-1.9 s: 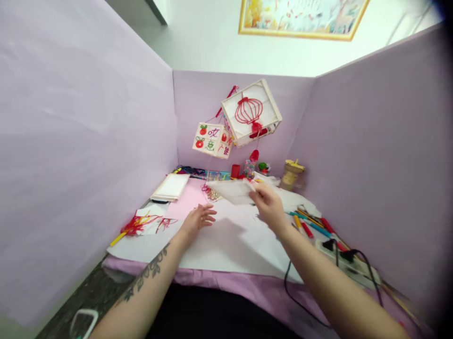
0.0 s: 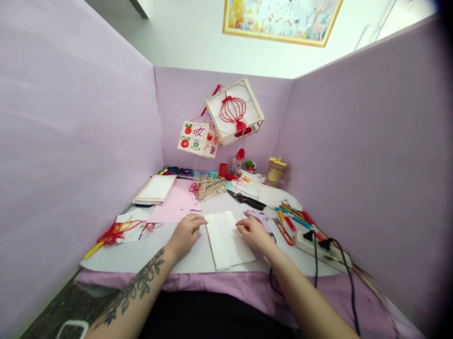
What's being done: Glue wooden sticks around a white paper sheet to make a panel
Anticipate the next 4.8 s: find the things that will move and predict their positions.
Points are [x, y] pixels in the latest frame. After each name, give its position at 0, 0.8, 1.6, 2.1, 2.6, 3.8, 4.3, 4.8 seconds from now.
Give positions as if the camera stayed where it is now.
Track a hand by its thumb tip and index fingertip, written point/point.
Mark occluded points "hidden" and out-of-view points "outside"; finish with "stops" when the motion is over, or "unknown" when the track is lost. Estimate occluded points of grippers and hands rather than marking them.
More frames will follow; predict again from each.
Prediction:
thin wooden stick: hidden hidden hidden hidden hidden [182, 215] [185, 208] [206, 185]
lilac hot glue gun: [259, 218] [259, 218] [259, 218] [259, 218] [259, 218] [263, 216] [258, 202] [252, 207]
left hand: [200, 226]/[210, 224] [220, 236]/[211, 219] [217, 238]/[210, 220] [214, 237]/[214, 225] [203, 200]/[202, 200] [202, 231]/[209, 236] [209, 222]/[210, 225] [205, 170]/[209, 178]
right hand: [239, 226]/[236, 228] [227, 234]/[229, 218] [236, 227]/[234, 220] [233, 225]/[229, 214] [226, 213]/[222, 213] [258, 213]/[263, 221] [247, 200]/[247, 201] [247, 202]/[246, 210]

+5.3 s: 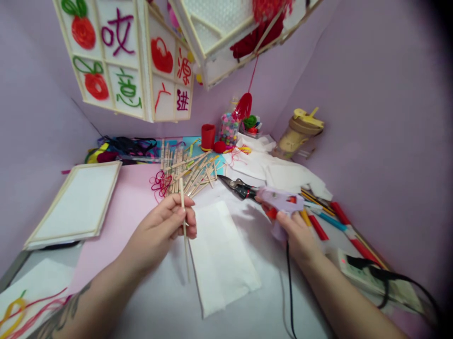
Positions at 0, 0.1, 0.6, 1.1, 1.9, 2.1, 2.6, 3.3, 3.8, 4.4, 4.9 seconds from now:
thin wooden stick: [185, 231] [191, 234] [206, 256] [204, 257] [198, 254] [200, 256] [199, 258] [222, 279] [217, 251] [188, 242] [186, 248]
lilac hot glue gun: [281, 204] [290, 200] [270, 202] [261, 207] [271, 206] [264, 210] [261, 215] [273, 217] [277, 206] [272, 212] [265, 216]
left hand: [190, 208]/[191, 208] [193, 208]/[190, 210] [213, 221]/[207, 226] [211, 222]/[206, 227] [206, 219]/[204, 226] [208, 221]/[206, 228] [207, 219]/[204, 227] [225, 239]/[224, 250] [213, 230]/[209, 224] [201, 216]/[196, 219] [198, 218]/[195, 220]
right hand: [273, 210]/[262, 207] [287, 204]/[272, 201] [266, 207]/[257, 215] [259, 209]/[252, 213] [264, 212]/[258, 218] [265, 212]/[258, 216] [264, 216]/[260, 236] [278, 222]/[256, 229] [277, 210]/[262, 210] [265, 216]/[262, 225] [252, 221]/[251, 225]

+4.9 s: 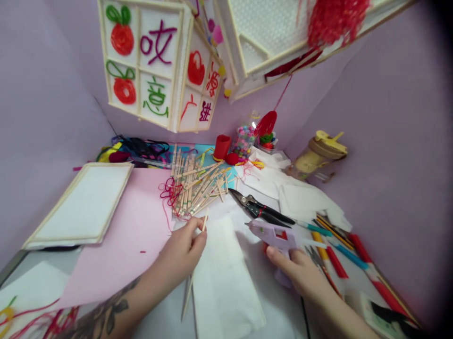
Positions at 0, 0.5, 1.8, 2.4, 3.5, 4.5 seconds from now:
thin wooden stick: [193, 268] [208, 284] [213, 278] [212, 278] stops
lilac hot glue gun: [277, 239] [254, 226] [255, 230] [257, 238] [267, 263] [279, 295]
left hand: [208, 235]/[204, 237] [218, 244]/[210, 250] stops
right hand: [266, 246]/[262, 248] [244, 233]/[246, 239] [248, 238]/[249, 245] [249, 245]/[252, 253] [258, 271]/[266, 283] [270, 305]/[280, 317]

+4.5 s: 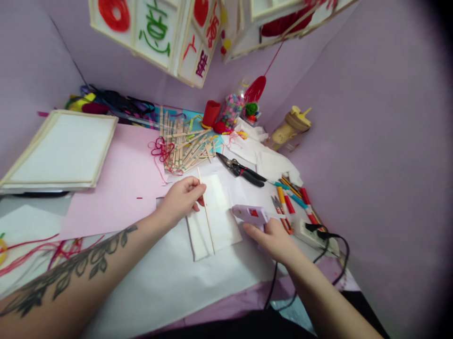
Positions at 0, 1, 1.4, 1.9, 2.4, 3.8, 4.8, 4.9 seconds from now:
thin wooden stick: [207, 212] [207, 212] [208, 213] [208, 214] [207, 212] [227, 204] [229, 199] [228, 200]
lilac hot glue gun: [253, 216] [260, 233] [264, 242] [268, 251] [279, 252] [263, 197] stops
left hand: [207, 186]/[201, 193] [208, 188]/[203, 195] [210, 191]/[204, 196] [210, 191]/[204, 197] [209, 190]/[203, 194] [229, 186]/[219, 173] [211, 173]/[211, 165] [210, 176]/[212, 168]
right hand: [246, 225]/[251, 233] [254, 243]/[250, 241] [256, 252]/[251, 244] [261, 261]/[255, 254] [271, 259]/[266, 258] [262, 208]/[264, 213] [249, 242]/[248, 235] [249, 242]/[247, 236]

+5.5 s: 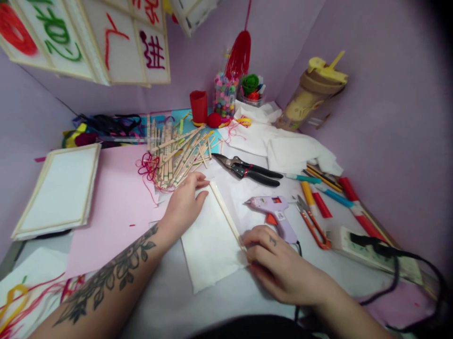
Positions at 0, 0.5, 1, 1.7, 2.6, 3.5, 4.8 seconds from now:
thin wooden stick: [228, 216] [230, 217] [230, 218] [231, 221] [230, 226] stops
lilac hot glue gun: [273, 207] [273, 207] [273, 207] [273, 207] [273, 207] [273, 207] [271, 193]
left hand: [205, 192]/[205, 180] [204, 193]/[210, 180] [204, 193]/[214, 179] [204, 193]/[214, 181] [206, 194]/[215, 180] [215, 200]/[220, 193] [201, 194]/[206, 193]
right hand: [257, 264]/[250, 265] [258, 266]/[251, 266] [258, 266]/[250, 267] [270, 265]/[260, 271] [265, 266]/[254, 268] [262, 260]/[254, 265] [273, 207]/[273, 203]

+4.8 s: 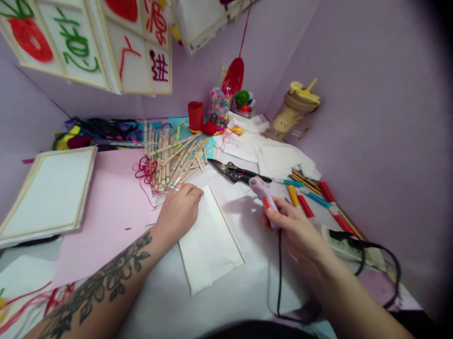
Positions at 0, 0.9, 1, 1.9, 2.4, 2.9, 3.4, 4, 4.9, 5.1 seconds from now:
lilac hot glue gun: [263, 195] [240, 189] [239, 189] [237, 190] [238, 192] [242, 194] [238, 188] [237, 191] [241, 197] [243, 199]
left hand: [199, 197]/[203, 196] [213, 216]/[216, 203] [214, 216]/[217, 204] [213, 217]/[217, 204] [213, 217]/[217, 204] [213, 217]/[218, 208] [219, 239]/[213, 237] [218, 237]/[222, 228] [219, 235]/[224, 224] [219, 235]/[223, 224]
right hand: [265, 207]/[265, 204] [241, 199]/[239, 202] [241, 198]/[238, 202] [239, 201]/[237, 204] [240, 204]/[242, 210] [245, 204]/[244, 208] [239, 198]/[241, 205] [239, 202]/[242, 210] [246, 209]/[249, 216] [248, 210]/[251, 217]

